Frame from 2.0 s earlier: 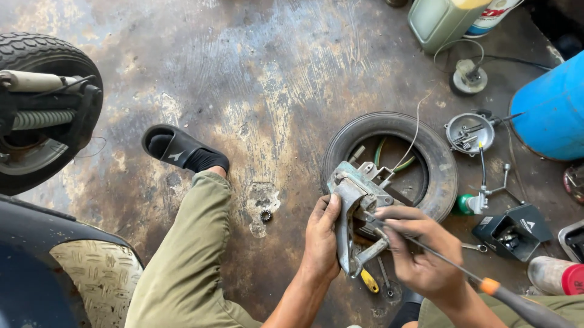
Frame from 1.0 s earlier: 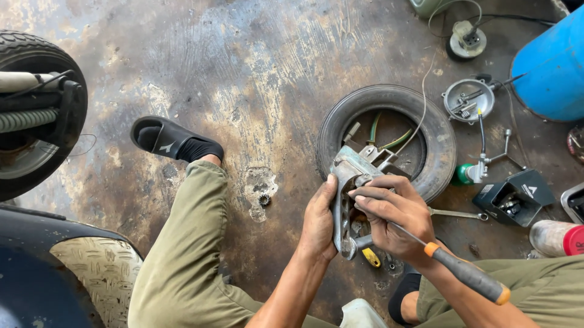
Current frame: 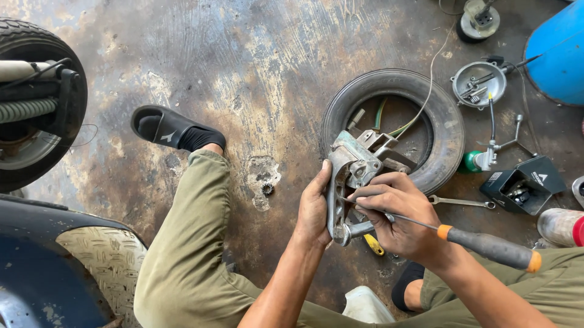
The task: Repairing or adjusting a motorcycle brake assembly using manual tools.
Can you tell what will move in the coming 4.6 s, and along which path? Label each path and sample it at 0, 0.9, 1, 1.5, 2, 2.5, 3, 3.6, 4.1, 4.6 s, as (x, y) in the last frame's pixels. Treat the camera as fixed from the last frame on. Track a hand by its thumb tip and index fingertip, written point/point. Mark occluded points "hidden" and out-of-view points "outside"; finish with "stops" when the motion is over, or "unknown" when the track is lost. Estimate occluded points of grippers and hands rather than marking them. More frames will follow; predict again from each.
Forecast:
screwdriver with grey and orange handle: (440, 231) (442, 249) (441, 248) (418, 273) (396, 271) (412, 272) (414, 256) (400, 261) (421, 231) (416, 238)
right hand: (358, 204)/(359, 205) (359, 207)/(362, 208) (359, 208)/(363, 207) (356, 209)/(356, 209) (353, 216)/(349, 207) (355, 209)/(355, 209) (351, 201)/(352, 203) (352, 201)/(353, 207) (353, 192)/(351, 198) (350, 193)/(351, 199)

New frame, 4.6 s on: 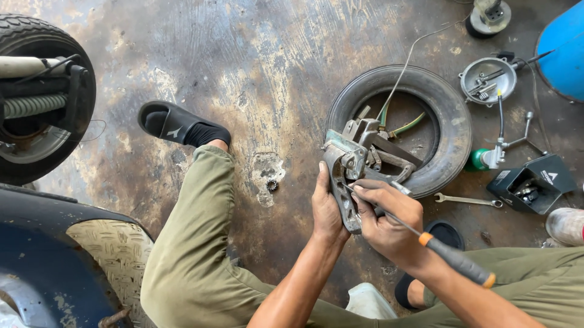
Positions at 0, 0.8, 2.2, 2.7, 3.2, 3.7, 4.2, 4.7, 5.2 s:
grey metal brake pedal assembly with cable: (346, 169) (353, 166) (352, 164) (353, 163) (354, 165) (352, 142) (337, 153) (342, 163) (345, 167)
screwdriver with grey and orange handle: (421, 236) (404, 228) (418, 206) (407, 218) (412, 204) (469, 199) (465, 192) (402, 204) (407, 181)
left hand: (320, 169)/(344, 162) (338, 159)/(352, 163) (328, 161)/(345, 165) (331, 160)/(345, 165) (337, 153)/(347, 162) (351, 163)/(338, 147) (311, 147)/(325, 151) (321, 157)/(341, 159) (328, 162)/(344, 167)
right hand: (355, 190)/(356, 196) (361, 189)/(352, 193) (363, 182)/(356, 193) (372, 183)/(358, 194) (364, 185)/(358, 195) (384, 171)/(379, 169) (377, 169)/(376, 169) (354, 177)/(354, 184) (353, 177)/(358, 184)

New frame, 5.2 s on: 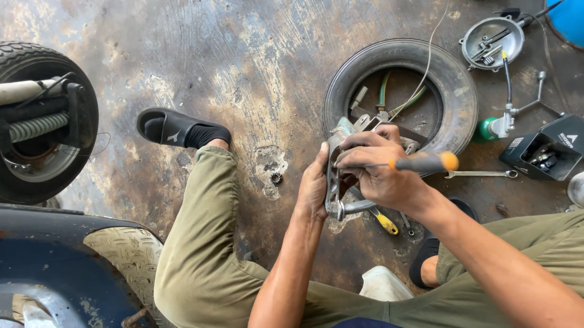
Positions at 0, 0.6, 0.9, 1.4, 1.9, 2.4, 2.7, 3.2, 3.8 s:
grey metal brake pedal assembly with cable: (339, 155) (339, 156) (341, 156) (340, 153) (341, 157) (339, 157) (340, 154) (344, 133) (332, 143)
screwdriver with grey and orange handle: (391, 164) (386, 162) (389, 171) (389, 171) (378, 166) (380, 164) (381, 177) (457, 151) (471, 164)
left hand: (320, 152)/(338, 155) (323, 150)/(338, 156) (327, 150)/(347, 151) (325, 148)/(341, 153) (324, 149)/(339, 155) (327, 147)/(338, 154) (329, 143)/(342, 150) (350, 155)/(334, 142) (311, 136)/(324, 139)
right hand: (336, 166)/(342, 172) (339, 171)/(345, 176) (338, 171)/(343, 173) (337, 170)/(343, 174) (340, 169)/(341, 175) (352, 163)/(344, 174) (359, 167)/(343, 174) (371, 147)/(372, 151) (379, 155)/(376, 157)

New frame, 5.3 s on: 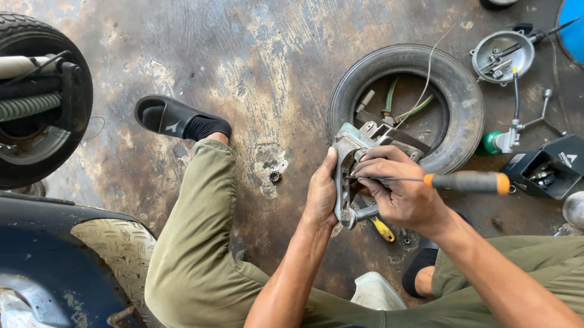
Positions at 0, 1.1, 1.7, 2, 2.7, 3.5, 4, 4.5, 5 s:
grey metal brake pedal assembly with cable: (350, 161) (352, 160) (352, 160) (352, 160) (353, 164) (354, 164) (343, 126) (339, 152) (348, 160)
screwdriver with grey and orange handle: (424, 179) (432, 189) (435, 193) (437, 191) (429, 196) (426, 187) (515, 157) (471, 186) (427, 212)
left hand: (330, 155)/(344, 159) (333, 154)/(343, 159) (334, 151)/(341, 160) (336, 151)/(342, 161) (337, 153)/(344, 161) (341, 151)/(347, 163) (347, 146)/(330, 141) (316, 140)/(337, 141) (323, 150)/(350, 157)
right hand: (358, 176)/(359, 177) (359, 174)/(355, 176) (358, 180)/(354, 181) (358, 183)/(355, 184) (361, 178)/(356, 181) (364, 178)/(360, 185) (411, 155)/(407, 151) (380, 174)/(377, 165) (361, 178)/(361, 178)

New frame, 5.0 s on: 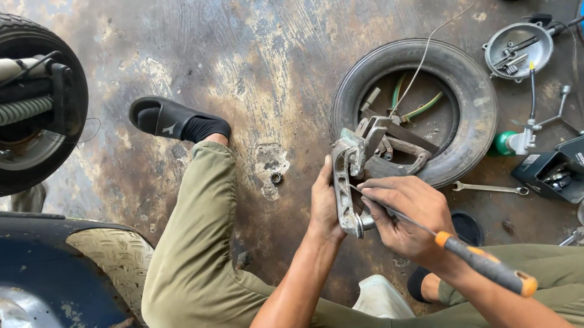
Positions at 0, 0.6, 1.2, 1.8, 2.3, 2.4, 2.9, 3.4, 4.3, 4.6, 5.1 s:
grey metal brake pedal assembly with cable: (350, 168) (357, 176) (362, 175) (364, 172) (364, 174) (364, 170) (355, 146) (348, 118) (355, 156) stops
screwdriver with grey and orange handle: (437, 236) (436, 217) (426, 210) (422, 202) (420, 209) (430, 203) (498, 197) (515, 182) (429, 213) (438, 203) (435, 206)
left hand: (323, 157)/(352, 165) (332, 164)/(359, 167) (335, 167)/(361, 167) (339, 160)/(362, 167) (339, 163)/(362, 167) (340, 159)/(361, 170) (338, 146)/(343, 147) (349, 143)/(328, 129) (331, 138)/(348, 155) (333, 138)/(347, 155) (330, 141)/(343, 153)
right hand: (364, 196)/(364, 195) (371, 197)/(375, 201) (368, 186)/(376, 193) (372, 179)/(372, 186) (371, 184)/(372, 191) (375, 181)/(373, 191) (396, 175)/(395, 177) (411, 165)/(418, 155) (368, 183)/(364, 184) (373, 181)/(369, 183) (370, 180)/(365, 183)

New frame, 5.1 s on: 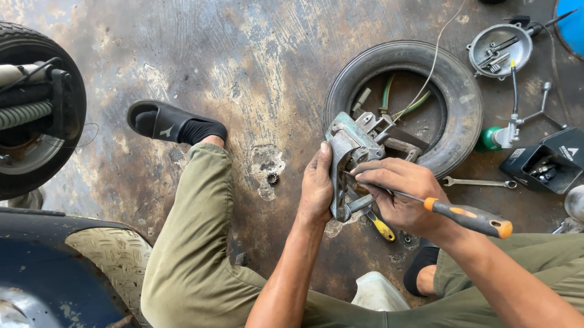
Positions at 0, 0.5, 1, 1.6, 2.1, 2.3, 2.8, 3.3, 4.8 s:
grey metal brake pedal assembly with cable: (348, 154) (348, 154) (350, 154) (350, 155) (349, 153) (348, 154) (347, 156) (346, 156) (327, 122)
screwdriver with grey and orange handle: (426, 202) (425, 193) (422, 194) (419, 190) (418, 188) (421, 190) (430, 218) (419, 222) (513, 197)
left hand: (325, 143)/(337, 155) (326, 143)/(340, 156) (329, 141)/(343, 157) (328, 142)/(343, 156) (328, 141)/(342, 153) (325, 140)/(342, 154) (320, 144)/(341, 160) (318, 147)/(342, 159) (326, 136)/(319, 131)
right hand: (363, 179)/(358, 181) (362, 178)/(358, 184) (363, 176)/(358, 181) (363, 180)/(362, 185) (363, 179)/(363, 185) (361, 179)/(362, 184) (360, 188)/(369, 195) (353, 185)/(363, 196) (407, 165)/(422, 163)

